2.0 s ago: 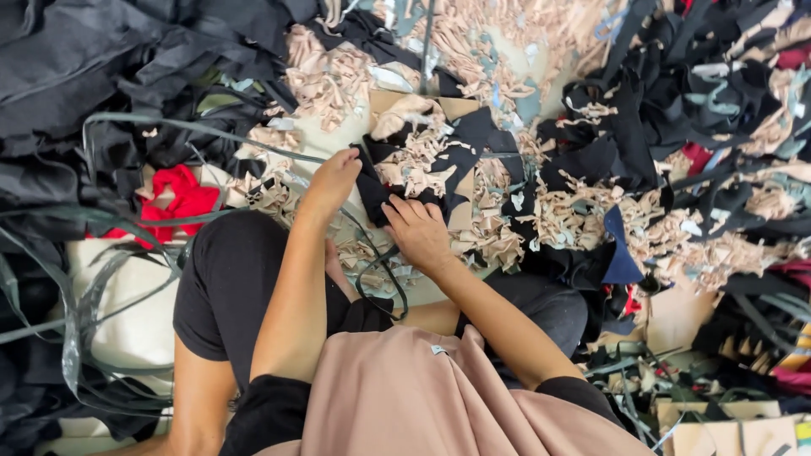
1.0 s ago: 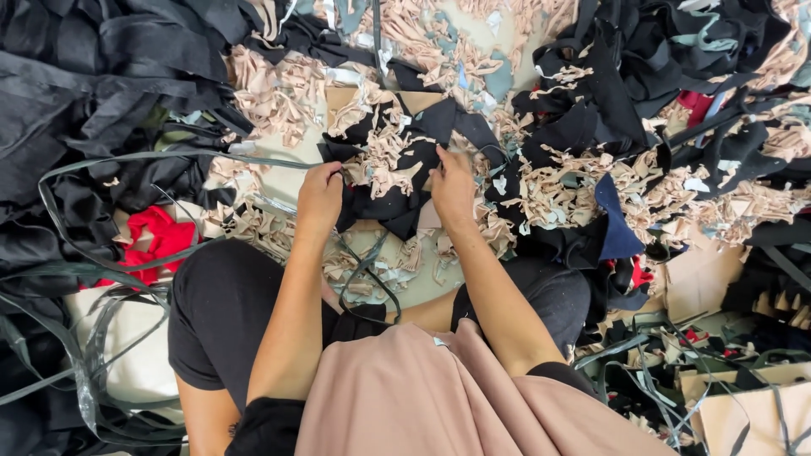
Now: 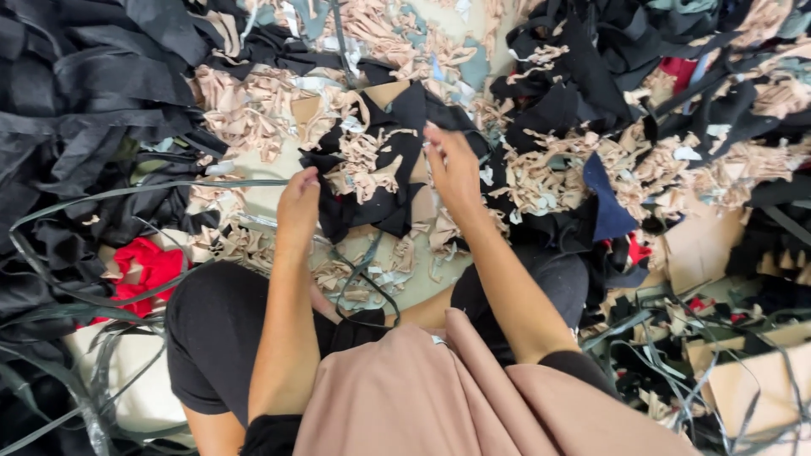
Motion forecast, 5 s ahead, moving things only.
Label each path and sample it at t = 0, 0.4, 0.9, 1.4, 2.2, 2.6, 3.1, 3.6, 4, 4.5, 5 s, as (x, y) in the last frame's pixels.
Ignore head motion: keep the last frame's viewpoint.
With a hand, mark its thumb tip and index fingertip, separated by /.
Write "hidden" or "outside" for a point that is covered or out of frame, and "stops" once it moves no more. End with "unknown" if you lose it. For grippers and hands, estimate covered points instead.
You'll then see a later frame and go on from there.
navy blue fabric scrap: (607, 203) (617, 189) (546, 230) (514, 255) (764, 216) (475, 209) (434, 201) (355, 198) (325, 181) (368, 213) (363, 230)
long black fabric strip: hidden hidden hidden hidden hidden hidden (477, 201) (466, 184) (406, 181) (420, 161) (420, 161)
left hand: (314, 183)/(314, 169) (407, 181)/(406, 161) (536, 264)/(538, 239) (508, 269)/(509, 259) (436, 236)/(451, 230) (497, 242)/(491, 242) (442, 235)/(445, 221) (367, 215)/(364, 217) (338, 189)/(341, 183) (396, 240)/(400, 233) (347, 238)/(355, 222)
right hand: (429, 146)/(426, 130) (607, 214)/(620, 197) (528, 264)/(531, 261) (535, 291)/(578, 233) outside/(806, 198) (487, 256)/(496, 253) (475, 215)/(470, 201) (545, 122)/(513, 112) (416, 132)/(389, 125) (397, 206)/(411, 172) (394, 231)/(381, 222)

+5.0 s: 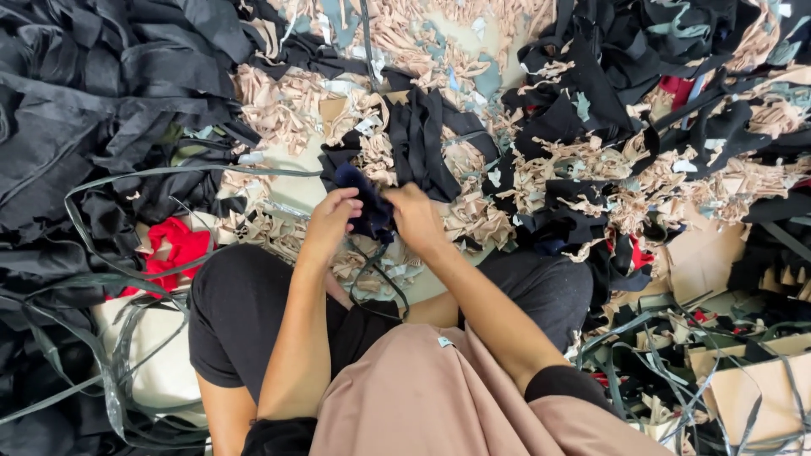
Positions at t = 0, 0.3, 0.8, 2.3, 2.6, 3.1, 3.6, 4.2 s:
navy blue fabric scrap: (364, 200) (349, 199) (349, 183) (322, 231) stops
large bunch of beige fabric shreds: hidden hidden hidden outside outside outside (571, 165) (457, 239)
left hand: (348, 204)/(357, 193) (312, 194)/(319, 177) (334, 181)/(341, 167) (419, 148)/(410, 116) (437, 112)/(427, 66) (421, 111)/(411, 77) (444, 171)/(432, 142) (441, 255)/(430, 237)
right hand: (393, 205)/(381, 195) (349, 213)/(379, 192) (357, 204)/(360, 190) (418, 135)/(444, 87) (449, 61)/outside (505, 18)/outside (536, 209)/(567, 174) (456, 241)/(465, 223)

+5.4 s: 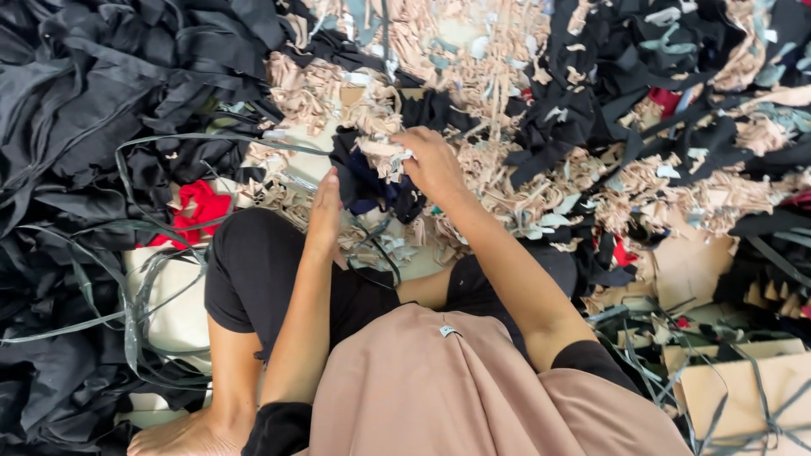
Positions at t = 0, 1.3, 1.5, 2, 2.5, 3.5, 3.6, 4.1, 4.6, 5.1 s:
large bunch of beige fabric shreds: (384, 142) (372, 165) stops
small bunch of beige fabric shreds: hidden (472, 201) (472, 201) (504, 223) (388, 139) (360, 132) (374, 135) stops
clump of beige and grey fabric shreds: hidden hidden hidden hidden (434, 226) (434, 226) (434, 226) (496, 202) (517, 203) (524, 206)
left hand: (332, 177)/(333, 169) (405, 202)/(397, 170) (428, 223)/(427, 189) (489, 230)/(496, 201) (327, 179)/(321, 151) (352, 189)/(337, 152) (356, 189)/(342, 152) (367, 197)/(358, 159) stops
right hand: (404, 159)/(390, 140) (497, 210)/(511, 171) (467, 231)/(484, 182) (506, 234)/(509, 206) (399, 148)/(404, 105) (375, 139)/(367, 121) (390, 132)/(393, 104) (529, 203)/(525, 200) (510, 191)/(505, 181) (428, 176)/(428, 175)

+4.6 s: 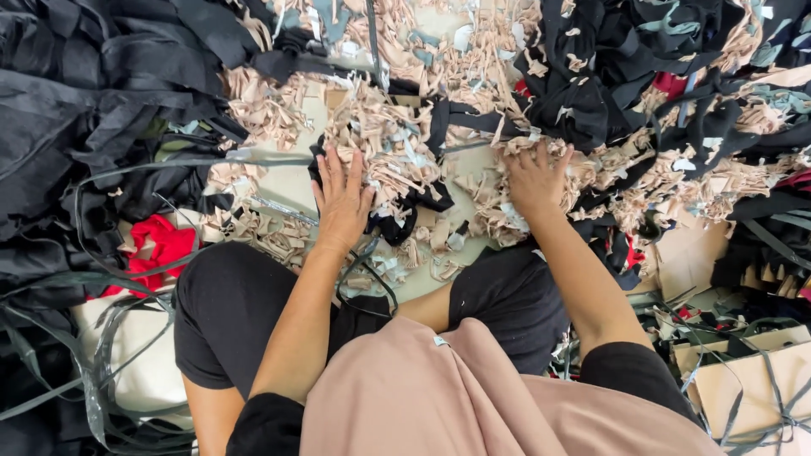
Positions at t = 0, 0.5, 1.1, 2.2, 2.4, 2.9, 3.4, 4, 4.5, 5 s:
left hand: (371, 189)/(358, 150) (374, 187)/(354, 152) (368, 183)/(343, 152) (379, 205)/(360, 166) (379, 208)/(365, 170) (382, 199)/(360, 160) (374, 224)/(358, 185) (376, 208)/(360, 170) (357, 207)/(324, 170) (406, 198)/(368, 165)
right hand: (514, 172)/(507, 161) (428, 162)/(428, 161) (407, 171)/(414, 150) (393, 183)/(392, 152) (395, 195)/(391, 163) (438, 141)/(446, 102) (340, 119)/(343, 92) (399, 115)/(407, 106) (346, 176)/(338, 150) (422, 189)/(436, 162)

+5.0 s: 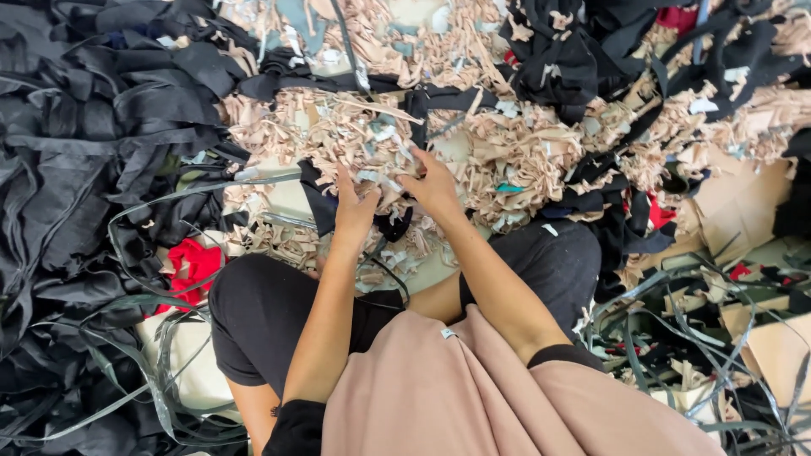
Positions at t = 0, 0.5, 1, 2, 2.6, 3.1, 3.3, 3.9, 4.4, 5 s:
small black fabric piece: (314, 190) (314, 190) (314, 190) (314, 190) (314, 190) (314, 190) (312, 193) (327, 184) (331, 198) (345, 199)
left hand: (378, 189)/(339, 163) (346, 199)/(312, 183) (319, 195)/(294, 185) (279, 202)/(264, 190) (295, 207)/(289, 196) (304, 206)/(301, 199) (306, 210)/(304, 202) (316, 202)/(317, 181) (320, 207)/(317, 188) (334, 200)/(318, 182)
right hand: (398, 178)/(411, 148) (389, 218)/(390, 171) (379, 190)/(377, 152) (314, 214)/(307, 202) (319, 231)/(319, 218) (333, 228)/(331, 213) (327, 227)/(330, 221) (381, 181)/(370, 163) (342, 222)/(328, 202) (382, 168)/(377, 137)

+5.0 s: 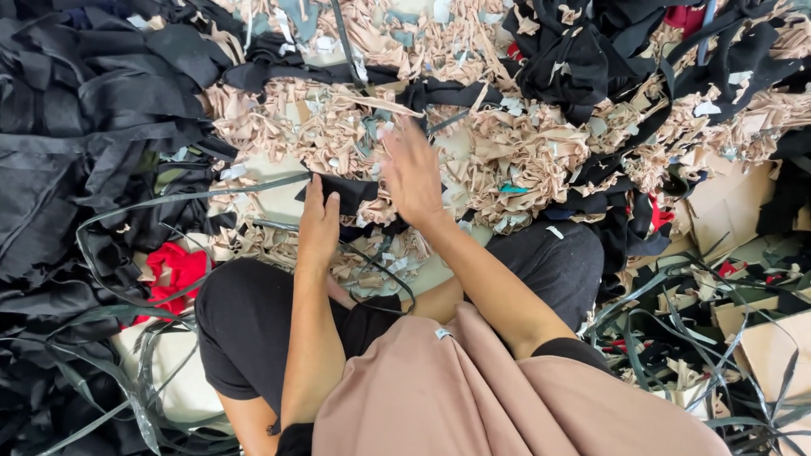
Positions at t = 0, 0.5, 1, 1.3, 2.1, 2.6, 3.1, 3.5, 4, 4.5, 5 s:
square brown cardboard sheet: (729, 209) (729, 209) (729, 209) (695, 220) (695, 269) (497, 199) (363, 182) (347, 183) (333, 183) (346, 190) (366, 189)
left hand: (333, 194)/(314, 174) (456, 194)/(450, 161) (680, 259)/(690, 228) (622, 225)/(619, 210) (582, 233)/(582, 198) (421, 220)/(415, 180) (338, 227)/(305, 202) (336, 217)/(310, 193) (340, 198)/(306, 181) (339, 200)/(307, 181) (352, 219)/(333, 183)
right hand: (385, 161)/(380, 128) (471, 168)/(477, 144) (668, 235)/(674, 234) (647, 226)/(637, 238) (564, 290)/(551, 282) (545, 191)/(562, 146) (423, 161)/(430, 132) (317, 195)/(309, 162) (323, 204)/(309, 177) (331, 207)/(311, 181) (370, 219)/(340, 184)

